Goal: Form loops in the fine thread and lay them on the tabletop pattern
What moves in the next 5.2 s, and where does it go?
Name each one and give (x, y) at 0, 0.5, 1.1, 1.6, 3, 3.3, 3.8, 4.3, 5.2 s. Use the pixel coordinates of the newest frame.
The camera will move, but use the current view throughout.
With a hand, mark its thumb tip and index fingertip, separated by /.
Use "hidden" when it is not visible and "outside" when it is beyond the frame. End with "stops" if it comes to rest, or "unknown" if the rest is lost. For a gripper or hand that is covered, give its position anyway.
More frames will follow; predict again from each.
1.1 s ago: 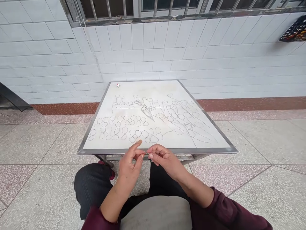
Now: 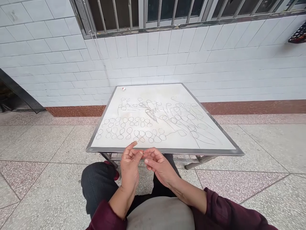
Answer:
thin wire-like thread loop: (143, 157) (148, 152) (143, 147) (137, 148) (137, 152) (136, 148) (138, 150) (141, 152) (138, 154)
left hand: (141, 151)/(136, 143) (146, 152)/(141, 145) (141, 146)/(130, 139) (135, 145)/(125, 137) (133, 147)/(128, 138) (135, 149)/(130, 140) (137, 149)/(132, 140) (141, 154)/(139, 142) (139, 149)/(135, 139)
right hand: (146, 161)/(145, 154) (150, 149)/(151, 155) (146, 145)/(144, 148) (142, 149)/(141, 148) (146, 152)/(141, 150) (143, 152)/(136, 147) (144, 151)/(141, 156) (144, 153)/(144, 156) (147, 149)/(144, 143)

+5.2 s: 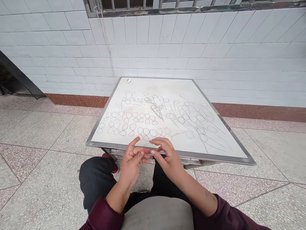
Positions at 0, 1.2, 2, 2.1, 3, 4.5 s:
thin wire-like thread loop: (142, 155) (147, 150) (148, 152) (148, 153) (153, 169) (151, 165)
left hand: (144, 150)/(140, 138) (143, 152)/(140, 145) (143, 154)/(140, 146) (142, 153)/(140, 146) (153, 167)/(150, 147) (151, 161)/(145, 147)
right hand: (153, 151)/(150, 143) (152, 154)/(153, 140) (152, 153)/(152, 153) (152, 155)/(152, 155) (155, 171)/(155, 165) (153, 166)/(152, 164)

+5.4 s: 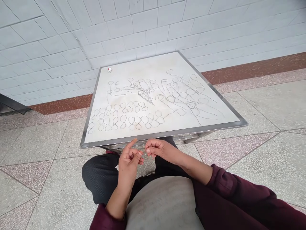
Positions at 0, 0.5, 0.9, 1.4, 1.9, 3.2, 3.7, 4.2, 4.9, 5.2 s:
thin wire-like thread loop: (144, 152) (143, 152) (143, 153) (142, 153) (144, 155) (145, 157) (144, 156) (137, 156) (137, 152) (140, 153)
left hand: (142, 151)/(136, 140) (143, 151)/(139, 141) (142, 152)/(138, 142) (143, 154)/(137, 141) (145, 159)/(140, 143) (146, 157)/(137, 142) (145, 156)/(134, 141) (136, 151)/(126, 141) (135, 150)/(126, 140) (141, 153)/(130, 140)
right hand: (146, 150)/(147, 152) (145, 152)/(147, 154) (144, 152)/(147, 155) (144, 153)/(144, 156) (145, 149)/(143, 152) (146, 155)/(140, 151) (144, 157)/(139, 150) (138, 159)/(139, 159) (139, 154)/(137, 155) (141, 154)/(138, 152)

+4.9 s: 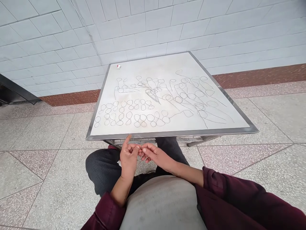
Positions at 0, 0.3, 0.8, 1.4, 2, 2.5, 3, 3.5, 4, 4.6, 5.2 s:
thin wire-like thread loop: (141, 148) (144, 149) (144, 149) (144, 149) (144, 151) (144, 151) (148, 145) (145, 147) stops
left hand: (139, 146)/(131, 135) (145, 149)/(135, 135) (143, 148)/(138, 138) (144, 150)/(140, 141) (145, 151)/(138, 140) (145, 152)/(137, 140) (145, 151)/(138, 138) (140, 149)/(134, 136) (139, 147)/(135, 136) (142, 148)/(135, 136) (144, 148)/(138, 138)
right hand: (142, 150)/(141, 151) (144, 150)/(142, 148) (146, 146)/(144, 147) (146, 149)/(144, 147) (145, 151)/(145, 150) (145, 152)/(145, 151) (145, 144)/(147, 145) (146, 144)/(147, 146) stops

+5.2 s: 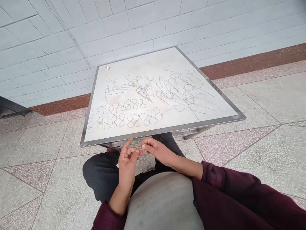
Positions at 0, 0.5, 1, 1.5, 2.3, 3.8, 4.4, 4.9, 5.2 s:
right hand: (142, 146)/(142, 147) (141, 147)/(142, 148) (143, 145)/(141, 147) (142, 144)/(141, 149) (140, 150)/(141, 150) (139, 154)/(141, 151) (141, 151)/(141, 153) stops

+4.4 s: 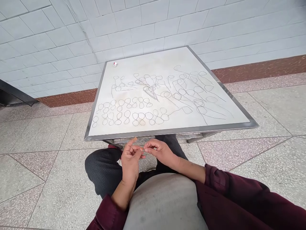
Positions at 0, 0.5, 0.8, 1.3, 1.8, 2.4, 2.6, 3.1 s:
thin wire-like thread loop: (143, 149) (144, 149) (145, 150) (145, 149) (145, 151) (146, 146) (149, 146) (152, 143)
left hand: (143, 148)/(137, 139) (143, 149)/(138, 139) (145, 151)/(140, 140) (145, 151)/(140, 141) (146, 152)/(140, 141) (142, 151)/(139, 143) (145, 156)/(141, 145) (139, 158)/(138, 149)
right hand: (145, 149)/(145, 151) (146, 149)/(142, 147) (146, 150)/(143, 150) (146, 149)/(143, 150) (147, 151)/(144, 151) (148, 148)/(146, 147) (149, 148)/(147, 147) (153, 146)/(150, 144)

